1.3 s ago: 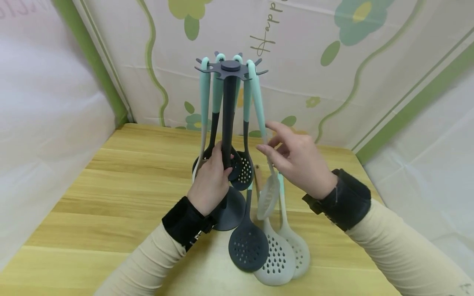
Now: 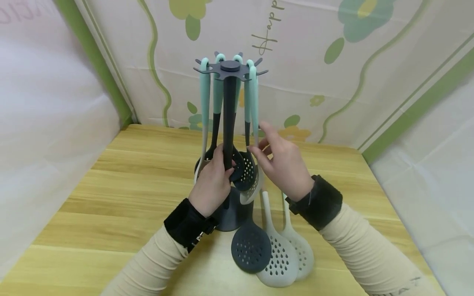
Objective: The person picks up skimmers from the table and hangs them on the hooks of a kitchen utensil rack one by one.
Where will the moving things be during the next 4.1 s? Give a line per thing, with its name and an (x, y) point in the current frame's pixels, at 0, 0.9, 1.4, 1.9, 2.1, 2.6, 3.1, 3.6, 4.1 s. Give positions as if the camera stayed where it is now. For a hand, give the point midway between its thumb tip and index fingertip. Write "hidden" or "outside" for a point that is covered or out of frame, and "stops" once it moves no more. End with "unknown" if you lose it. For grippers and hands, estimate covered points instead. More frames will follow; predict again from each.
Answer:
right hand: (251, 138) (252, 142) (253, 149) (255, 153) (258, 155) (271, 166) (283, 179) (289, 192) (288, 201)

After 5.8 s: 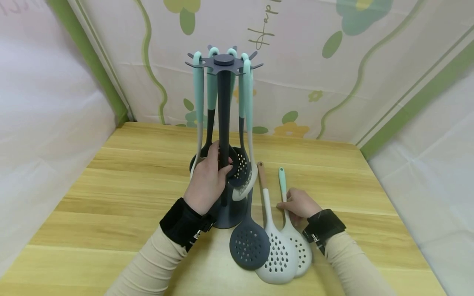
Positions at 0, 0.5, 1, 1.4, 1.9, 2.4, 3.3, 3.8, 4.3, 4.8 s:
white skimmer with mint handle: (287, 220) (288, 219) (288, 219) (288, 216) (292, 209) (295, 203) (296, 191) (296, 184) (296, 179) (299, 170)
right hand: (283, 207) (283, 206) (283, 204) (285, 199) (290, 191) (293, 184) (294, 178) (294, 176) (294, 173) (297, 165)

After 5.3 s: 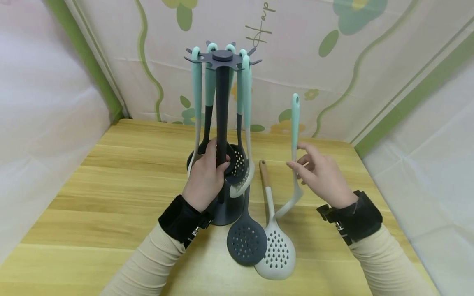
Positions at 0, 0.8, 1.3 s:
white skimmer with mint handle: (295, 160) (286, 152) (285, 151)

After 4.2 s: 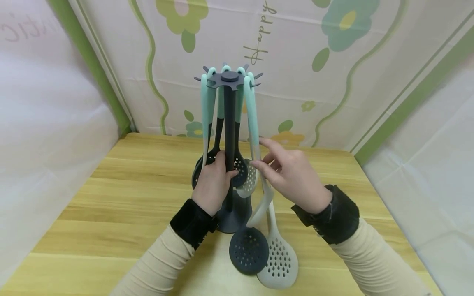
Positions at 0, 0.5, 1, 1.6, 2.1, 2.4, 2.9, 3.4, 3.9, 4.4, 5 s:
left hand: (233, 165) (232, 166) (231, 167) (233, 157) stops
right hand: (255, 154) (254, 162) (252, 169) (262, 165) (270, 176) (270, 189) (270, 202) (270, 206) (269, 210) (269, 208) (275, 197)

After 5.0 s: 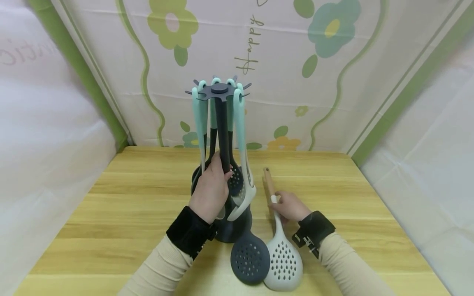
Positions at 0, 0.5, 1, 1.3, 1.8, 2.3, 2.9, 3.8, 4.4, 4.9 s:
white skimmer with wooden handle: (279, 227) (280, 217) (282, 206) (282, 202) (281, 193) (281, 186) (280, 181) (277, 177) (272, 177) (267, 178)
right hand: (273, 201) (274, 192) (277, 183) (277, 180) (277, 176) (278, 171) (277, 170) (275, 171) (271, 175) (266, 177)

